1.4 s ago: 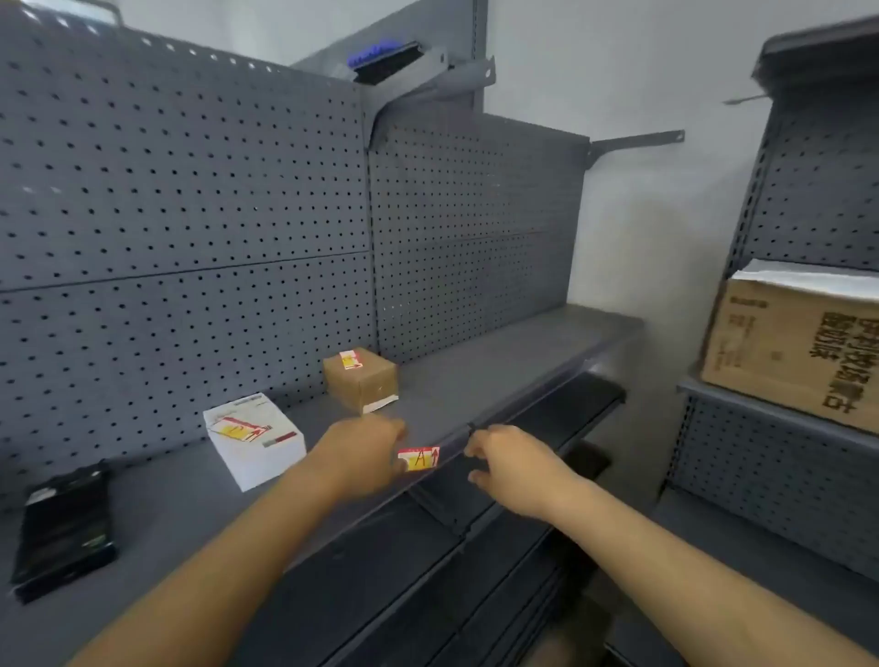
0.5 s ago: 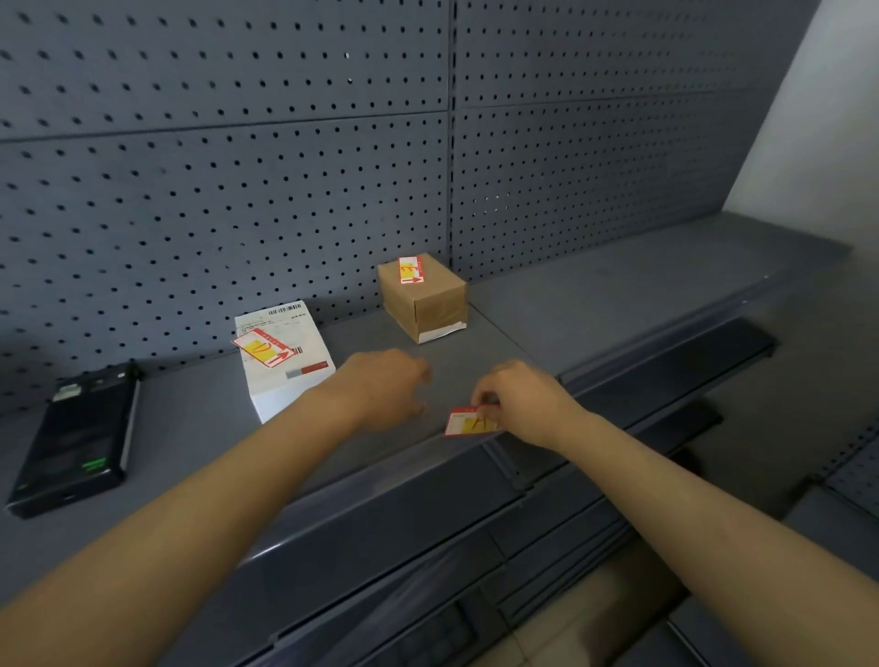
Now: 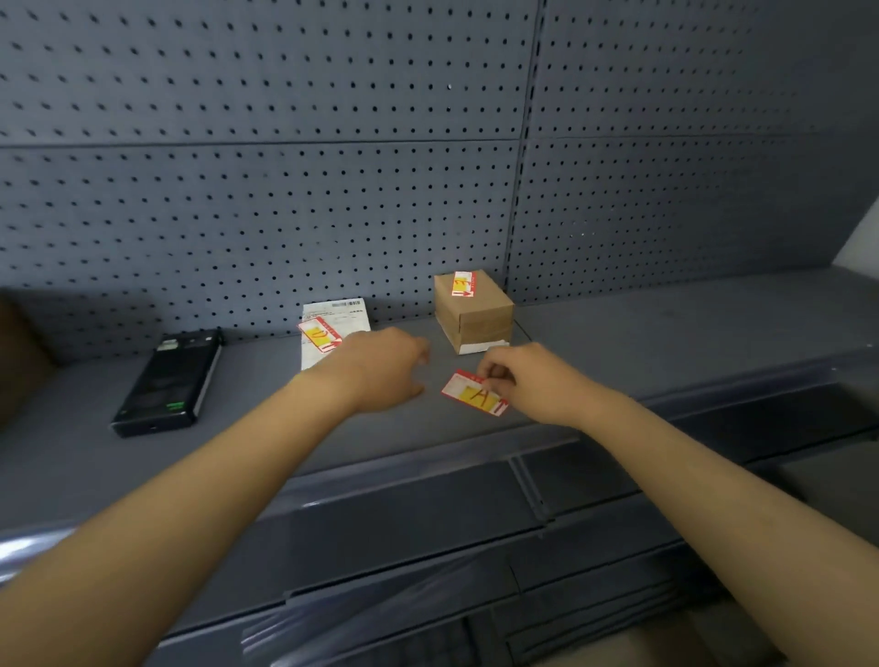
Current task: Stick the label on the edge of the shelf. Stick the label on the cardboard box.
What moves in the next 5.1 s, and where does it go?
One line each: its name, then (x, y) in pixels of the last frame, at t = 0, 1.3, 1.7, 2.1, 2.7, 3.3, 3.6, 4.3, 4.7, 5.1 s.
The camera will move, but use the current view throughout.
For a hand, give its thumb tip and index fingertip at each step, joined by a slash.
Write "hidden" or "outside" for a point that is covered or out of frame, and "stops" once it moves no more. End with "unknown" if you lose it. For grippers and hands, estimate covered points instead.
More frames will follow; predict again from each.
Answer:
red and yellow label marked A: (474, 393) outside hidden hidden outside outside outside outside outside outside

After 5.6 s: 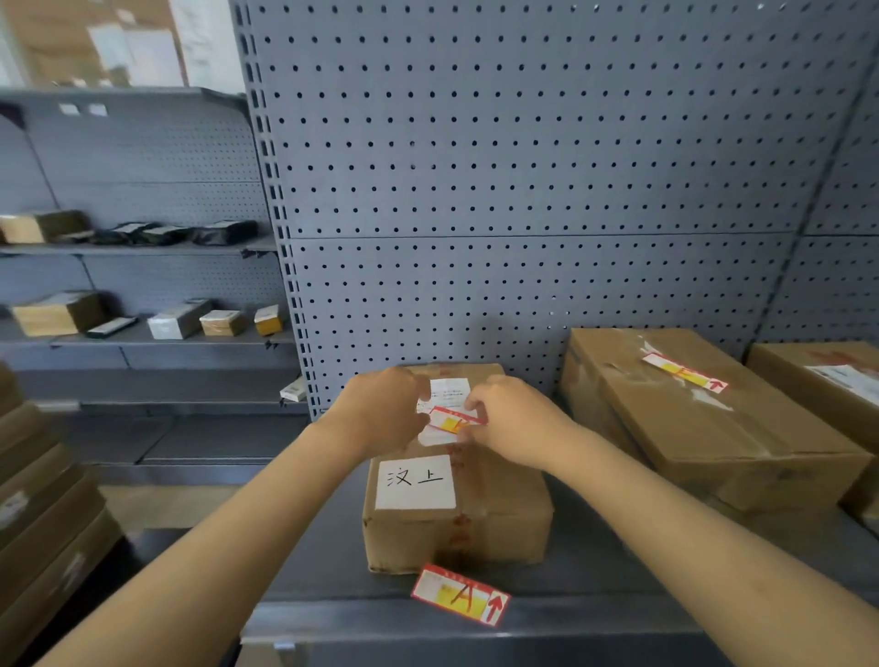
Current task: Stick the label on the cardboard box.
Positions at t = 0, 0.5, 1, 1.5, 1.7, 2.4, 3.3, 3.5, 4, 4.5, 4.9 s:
red and yellow label marked B: (455, 421) (459, 428) (492, 436) (685, 531) (765, 582) (777, 581) (734, 550) (719, 573) (738, 588) (701, 589) (701, 589)
left hand: (428, 407)/(432, 389) (433, 392)/(434, 377) (470, 420)/(478, 412) (672, 516)/(669, 503) (769, 568)/(755, 553) (734, 663)/(745, 639) outside/(759, 636) outside/(756, 642) outside/(754, 631) outside outside
right hand: (456, 432)/(468, 417) (458, 440)/(459, 425) (496, 424)/(495, 420) (708, 523)/(687, 512) (794, 569)/(777, 568) (816, 574)/(812, 575) (783, 554)/(775, 548) (767, 572)/(753, 564) (766, 583)/(739, 561) outside outside

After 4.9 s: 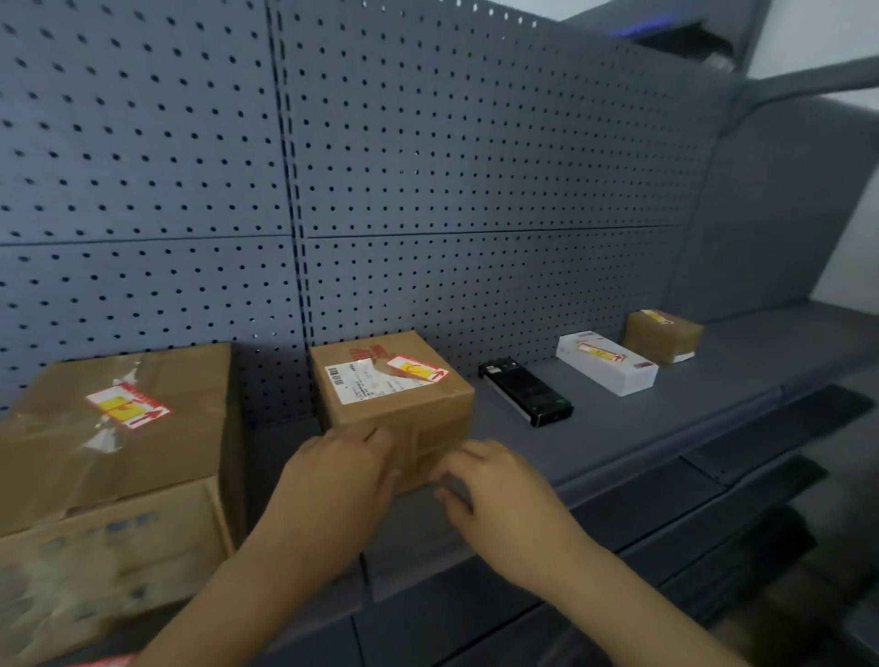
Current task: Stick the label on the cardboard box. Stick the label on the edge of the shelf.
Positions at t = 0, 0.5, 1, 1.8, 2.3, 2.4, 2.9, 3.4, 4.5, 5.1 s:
red and yellow label marked C: (418, 369) (418, 369) (408, 359) (444, 361) (477, 457) (475, 472) (465, 509) (457, 529) (489, 525) (489, 525)
left hand: (391, 483)/(388, 467) (423, 372)/(424, 353) (404, 343)/(406, 337) (432, 383)/(433, 369) (438, 511)/(446, 507) (440, 524)/(448, 521) (431, 596)/(446, 586) (427, 600)/(447, 580) (472, 540)/(485, 515) (606, 467)/(613, 446)
right hand: (439, 482)/(428, 475) (457, 371)/(447, 370) (405, 360)/(412, 350) (460, 359)/(458, 358) (490, 457)/(488, 452) (487, 468)/(485, 464) (478, 505)/(474, 498) (467, 522)/(467, 519) (542, 482)/(529, 477) (672, 425)/(661, 416)

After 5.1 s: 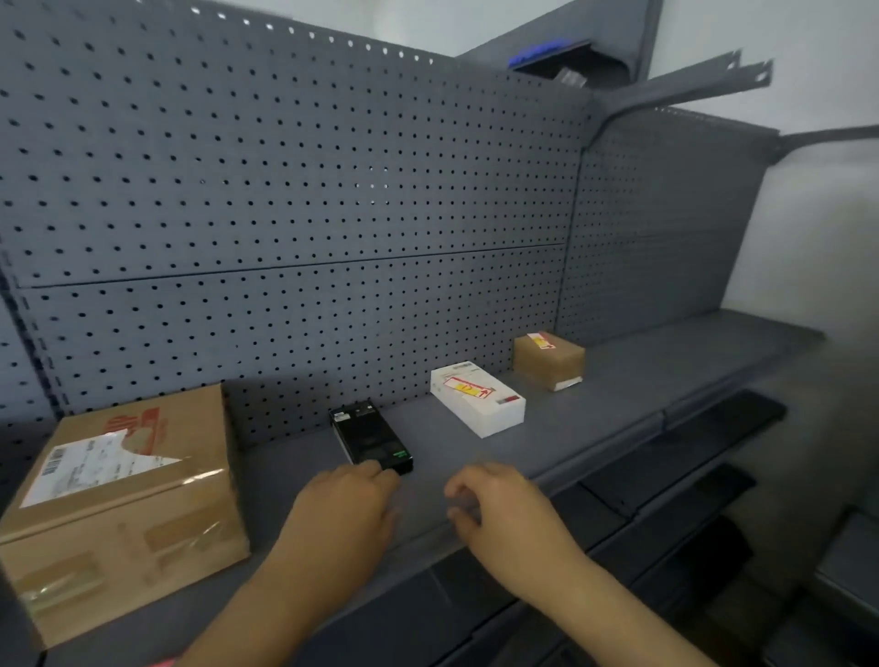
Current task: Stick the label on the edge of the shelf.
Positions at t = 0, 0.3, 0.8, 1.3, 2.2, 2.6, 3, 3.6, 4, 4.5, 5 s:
red and yellow label marked D: (467, 388) (467, 388) (467, 388) (468, 386) (464, 392) (453, 401) (432, 465) (438, 493) (433, 501) (429, 507) (427, 528)
left hand: (378, 557)/(382, 530) (496, 439)/(496, 420) (479, 390)/(481, 378) (462, 361)/(459, 357) (442, 377)/(437, 372) (425, 388)/(418, 383) (403, 451)/(402, 445) (431, 526)/(429, 514) (429, 548)/(427, 537) (414, 590)/(428, 562) (413, 560)/(425, 540)
right hand: (449, 500)/(442, 486) (534, 449)/(526, 438) (521, 396)/(513, 385) (471, 380)/(480, 375) (462, 390)/(463, 386) (458, 389)/(448, 398) (437, 454)/(422, 453) (451, 483)/(438, 481) (444, 492)/(433, 489) (438, 497)/(429, 493) (436, 516)/(422, 514)

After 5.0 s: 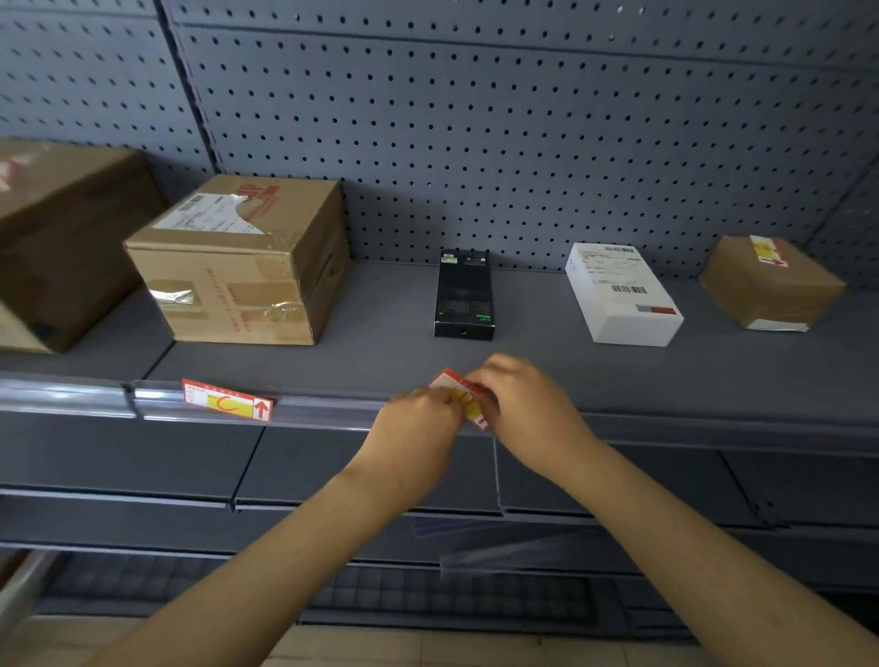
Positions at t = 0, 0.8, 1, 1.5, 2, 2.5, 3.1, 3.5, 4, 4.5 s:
red and yellow label marked D: (463, 399) (487, 409) stops
red and yellow label marked E: (768, 250) (768, 250) (768, 250) (768, 250) (768, 250) (766, 245) (769, 250) (779, 240) (737, 335) (731, 390)
left hand: (433, 421)/(458, 410) (518, 340)/(513, 349) (579, 330)/(570, 338) (746, 284)/(739, 286) (755, 233)/(746, 235) (743, 212)/(734, 217) (722, 222)/(726, 227) (721, 234)/(720, 232) (686, 310)/(687, 302) (660, 391)/(652, 397)
right hand: (477, 393)/(465, 384) (555, 383)/(544, 357) (616, 375)/(605, 355) (785, 317)/(765, 306) (801, 241)/(782, 241) (753, 248)/(778, 240) (755, 256)/(756, 250) (769, 248)/(766, 255) (726, 326)/(710, 336) (720, 390)/(706, 388)

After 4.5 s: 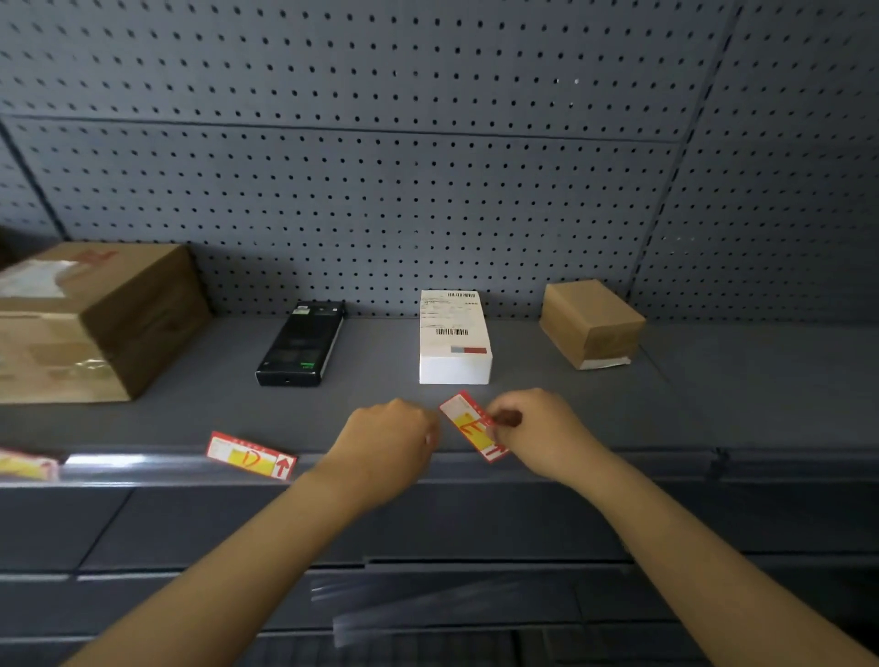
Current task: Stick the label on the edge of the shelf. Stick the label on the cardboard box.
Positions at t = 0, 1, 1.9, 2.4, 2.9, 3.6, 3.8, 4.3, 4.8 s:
red and yellow label marked E: (474, 425) (455, 451) stops
left hand: (422, 430)/(427, 436) (425, 462)/(437, 456) outside/(24, 466) outside outside outside outside outside outside
right hand: (486, 425)/(480, 424) (462, 445)/(453, 438) (89, 474)/(91, 453) outside outside outside outside outside outside

